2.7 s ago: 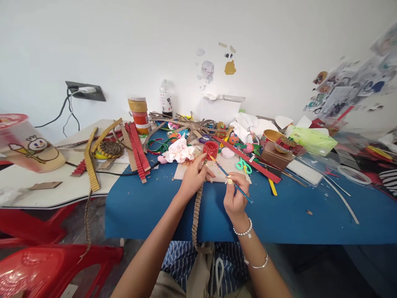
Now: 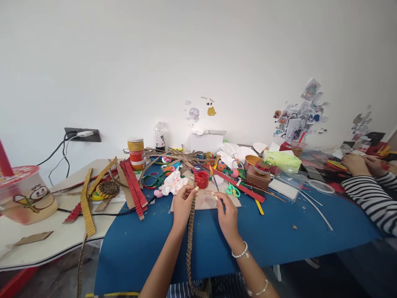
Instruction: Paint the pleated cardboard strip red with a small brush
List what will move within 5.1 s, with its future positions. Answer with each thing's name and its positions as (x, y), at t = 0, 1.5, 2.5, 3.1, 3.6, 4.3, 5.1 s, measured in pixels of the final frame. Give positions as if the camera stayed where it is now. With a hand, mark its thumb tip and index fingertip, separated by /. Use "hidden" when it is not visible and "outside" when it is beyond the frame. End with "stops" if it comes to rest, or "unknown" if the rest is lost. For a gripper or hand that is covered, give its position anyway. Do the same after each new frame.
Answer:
small blue paintbrush: (219, 193) (218, 186) (215, 183) (221, 181) (223, 186) (220, 189) (219, 189)
right hand: (219, 200)/(213, 196) (217, 186)/(211, 185) (216, 182)/(210, 183) (224, 183)/(219, 183) (238, 187)/(234, 190) (235, 189)/(233, 191) (235, 189)/(232, 191)

